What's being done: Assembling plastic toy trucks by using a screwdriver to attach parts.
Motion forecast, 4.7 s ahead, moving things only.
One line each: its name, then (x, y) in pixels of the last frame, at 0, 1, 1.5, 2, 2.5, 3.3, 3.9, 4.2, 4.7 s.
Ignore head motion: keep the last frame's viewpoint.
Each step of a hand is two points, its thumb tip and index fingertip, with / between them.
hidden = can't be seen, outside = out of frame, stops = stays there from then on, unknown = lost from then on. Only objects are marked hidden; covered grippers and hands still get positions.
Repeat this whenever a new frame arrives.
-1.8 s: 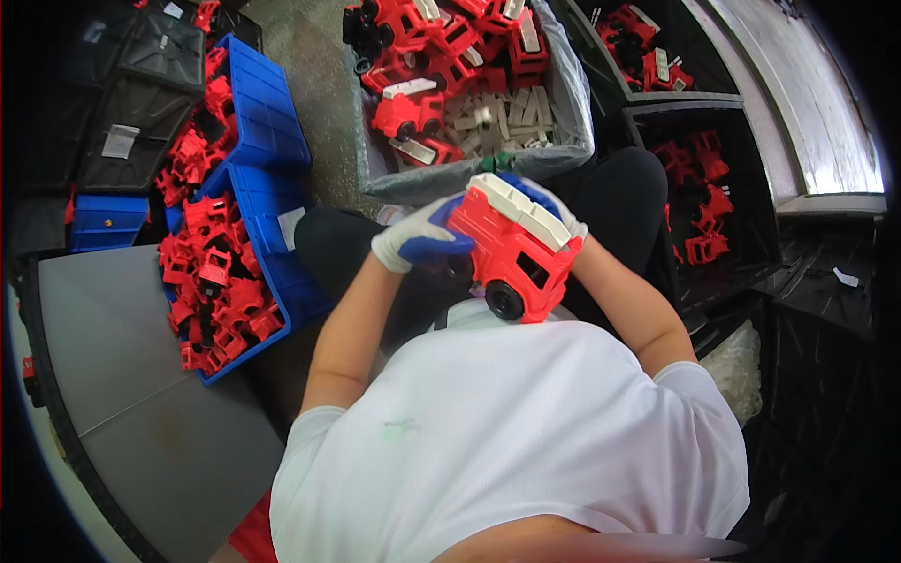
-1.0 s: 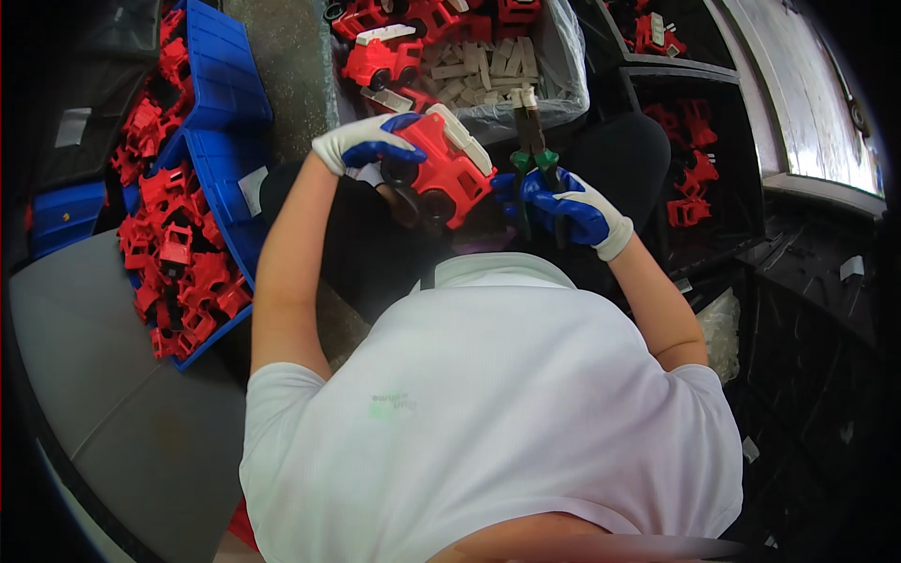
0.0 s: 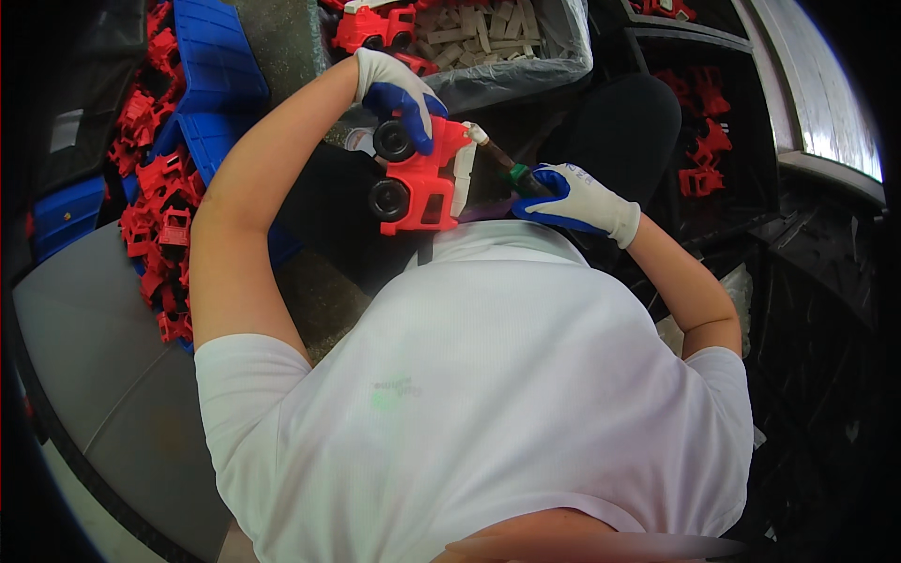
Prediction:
green-handled pliers: (517, 170) (513, 183) (548, 145) (546, 150) (538, 118) (541, 41) (514, 43) (517, 63) (494, 84)
red toy fire truck: (420, 172) (420, 164) (470, 34) (495, 34) (513, 12) outside hidden hidden hidden
red toy fire truck: (373, 25) (373, 25) (373, 25) (373, 25) (373, 25) (385, 15) (408, 53) (428, 81) (427, 98)
left hand: (421, 148)/(439, 144) (416, 151)/(440, 119) (433, 79)/(476, 27) (451, 62)/(502, 51) (441, 50)/(469, 5) (380, 30)/(352, 1) (399, 48)/outside (426, 74)/(444, 20) (404, 113)/(420, 56)
right hand: (525, 213)/(525, 187) (512, 225)/(515, 196) (557, 198)/(529, 172) (554, 205)/(532, 194) (542, 160)/(525, 152) (542, 86)/(543, 52) (538, 83)/(537, 45) (542, 104)/(537, 67) (531, 120)/(524, 85)

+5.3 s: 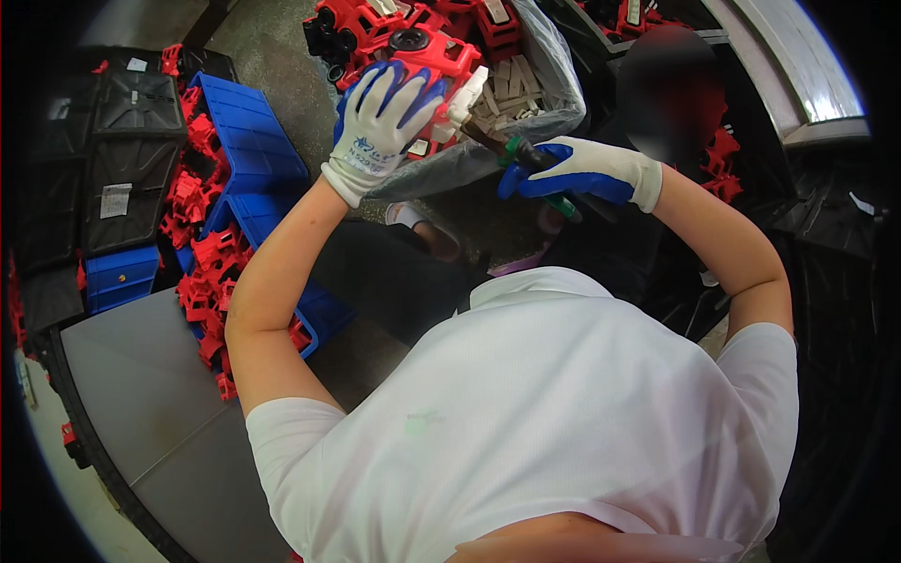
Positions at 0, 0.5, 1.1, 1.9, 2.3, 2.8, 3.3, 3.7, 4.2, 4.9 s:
green-handled pliers: (512, 151) (501, 160) (545, 87) (495, 89) (516, 80) (533, 134) (520, 158) (508, 164) (512, 168) (515, 176)
red toy fire truck: (429, 82) (453, 71) (606, 3) hidden hidden hidden hidden hidden hidden hidden
red toy fire truck: (422, 146) (422, 146) (421, 145) (477, 128) (487, 125) (446, 159) (443, 180) (442, 178) (437, 87) (458, 85)
left hand: (413, 119)/(435, 90) (422, 108)/(440, 76) (390, 146)/(398, 119) (459, 136)/(462, 91) (471, 142)/(457, 96) (421, 153)/(412, 120) (435, 181)/(431, 131) (418, 181)/(431, 128) (408, 130)/(418, 86) (413, 131)/(434, 96)
right hand: (526, 189)/(513, 188) (502, 192)/(495, 184) (547, 98)/(532, 109) (502, 125)/(504, 97) (513, 114)/(516, 90) (552, 174)/(546, 138) (539, 194)/(533, 161) (536, 200)/(528, 167) (527, 201)/(513, 202) (526, 217)/(506, 212)

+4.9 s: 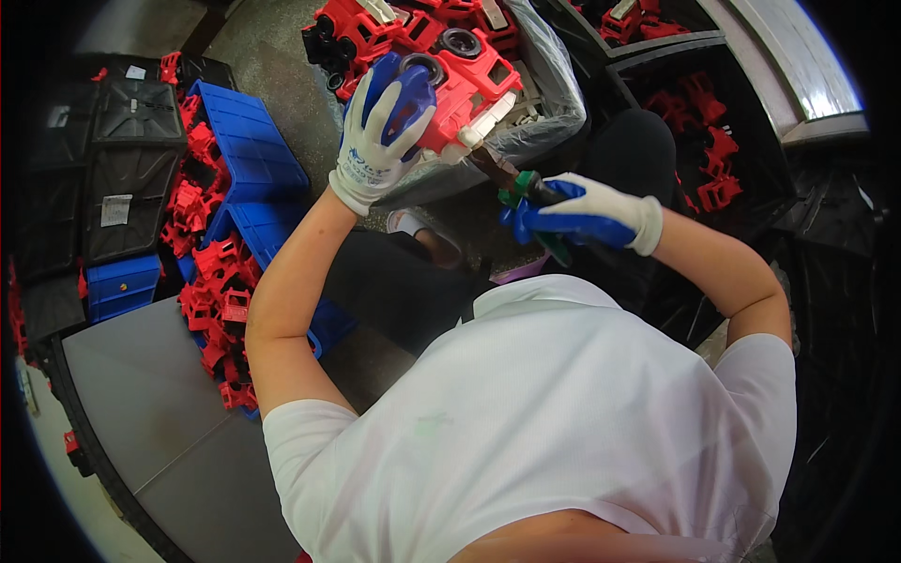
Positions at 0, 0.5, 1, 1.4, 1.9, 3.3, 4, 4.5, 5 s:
green-handled pliers: (518, 186) (591, 63) outside outside (422, 10) (527, 161) (510, 155) (524, 164) (522, 166)
red toy fire truck: (459, 93) (549, 7) outside outside hidden hidden hidden hidden hidden
red toy fire truck: (363, 24) (363, 24) (363, 24) (373, 35) (370, 34) (425, 166) (440, 159) (414, 93) (424, 88)
left hand: (416, 140)/(437, 105) (375, 82)/(341, 43) (347, 14)/outside (362, 26)/outside (368, 24)/(375, 1) (407, 149)/(412, 127) (400, 129)/(441, 138) (364, 109)/(375, 79) (381, 108)/(387, 76)
right hand: (530, 226)/(509, 221) (588, 64)/(567, 72) (442, 20)/(458, 16) (423, 11)/(446, 11) (402, 28)/(418, 26) (540, 197)/(532, 169) (545, 172)/(530, 156) (538, 204)/(524, 171) (533, 205)/(524, 179)

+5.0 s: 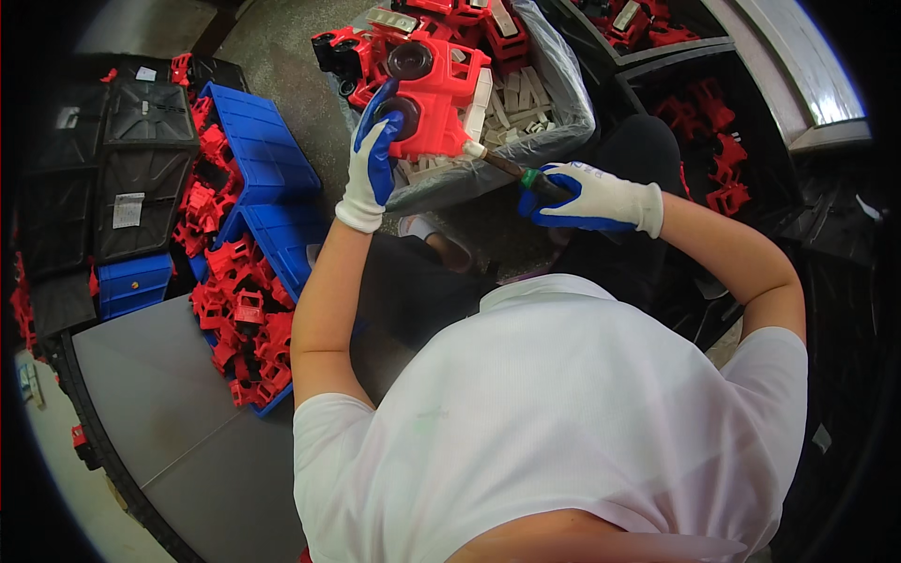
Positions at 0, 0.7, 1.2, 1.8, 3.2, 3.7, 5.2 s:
green-handled pliers: (529, 177) (608, 25) (568, 61) (536, 90) (557, 160) (573, 177) (573, 8)
red toy fire truck: (434, 99) outside outside outside hidden hidden hidden
red toy fire truck: outside outside outside (430, 46) (446, 153) (415, 126) (641, 1)
left hand: (391, 119)/(397, 87) (387, 45)/(381, 37) outside (374, 68)/(389, 31) (431, 138)/(427, 88) (399, 167)/(378, 121) (477, 10)/outside
right hand: (540, 215)/(532, 189) (598, 29)/(585, 32) (560, 73)/(551, 81) (546, 125)/(536, 135) (570, 197)/(562, 170) (592, 225)/(569, 206) (565, 22)/(559, 32)

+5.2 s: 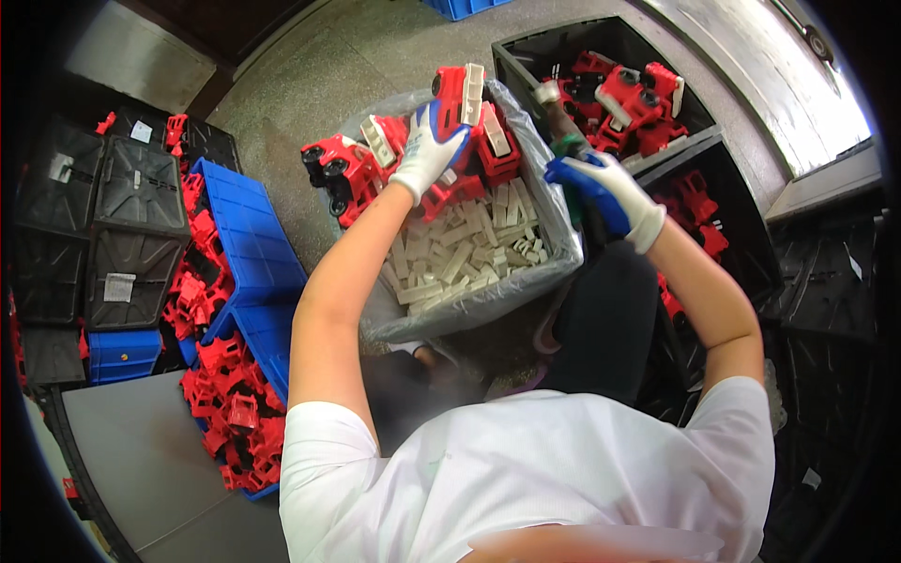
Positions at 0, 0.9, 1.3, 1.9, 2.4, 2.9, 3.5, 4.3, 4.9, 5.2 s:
green-handled pliers: (569, 145) (513, 151) (520, 297) (547, 311) (547, 332) (533, 328) (537, 320) (536, 338) (517, 334) (517, 338)
red toy fire truck: (459, 99) (460, 116) (450, 263) (428, 286) (449, 302) (436, 294) (459, 284) (442, 216) (446, 214) (457, 220)
left hand: (467, 131)/(432, 100) (448, 86)/(444, 85) (404, 248)/(460, 229) (414, 296)/(410, 259) (466, 327)/(462, 283) (411, 314)/(406, 266) (423, 298)/(453, 292) (415, 296)/(398, 247) (412, 277)/(415, 248) (420, 285)/(415, 242)
right hand: (560, 164)/(552, 173) (504, 147)/(499, 160) (515, 325)/(510, 326) (553, 355)/(555, 305) (552, 371)/(552, 333) (545, 365)/(543, 337) (565, 332)/(557, 314) (545, 383)/(535, 339) (524, 375)/(524, 338) (525, 379)/(524, 344)

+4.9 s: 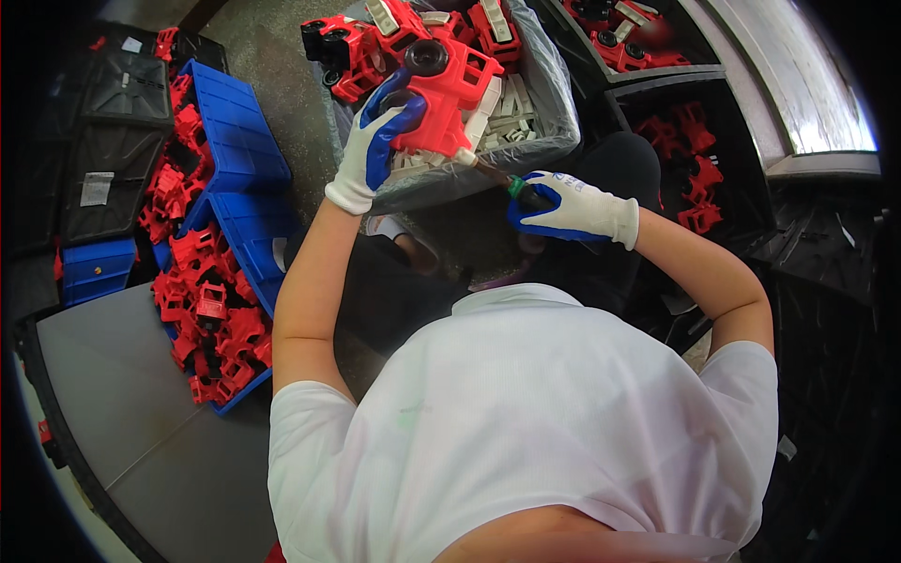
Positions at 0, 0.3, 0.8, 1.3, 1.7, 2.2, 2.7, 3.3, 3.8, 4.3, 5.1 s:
green-handled pliers: (514, 186) (514, 190) (500, 198) (567, 45) (538, 74) (508, 130) (532, 161) (536, 200) (539, 160) (546, 170) (574, 111)
red toy fire truck: (445, 97) (455, 105) (459, 109) (672, 42) stops
red toy fire truck: (329, 39) (329, 39) (329, 39) (329, 39) (344, 51) (393, 125) (423, 169) (433, 193) (455, 175) (408, 88) (525, 26)
left hand: (410, 115)/(417, 88) (419, 115)/(418, 80) (419, 107)/(422, 80) (285, 28)/(298, 37) (321, 25)/(331, 22) (373, 93)/(378, 62) (412, 133)/(422, 93) (428, 156)/(445, 107) (420, 130)/(467, 149) (389, 135)/(387, 92) (373, 86)/(384, 71)
right hand: (520, 226)/(520, 197) (520, 231)/(519, 203) (502, 230)/(508, 207) (566, 56)/(551, 56) (530, 105)/(517, 95) (518, 170)/(503, 157) (547, 206)/(543, 162) (546, 239)/(542, 204) (574, 172)/(563, 159) (563, 213)/(550, 166) (571, 131)/(562, 134)

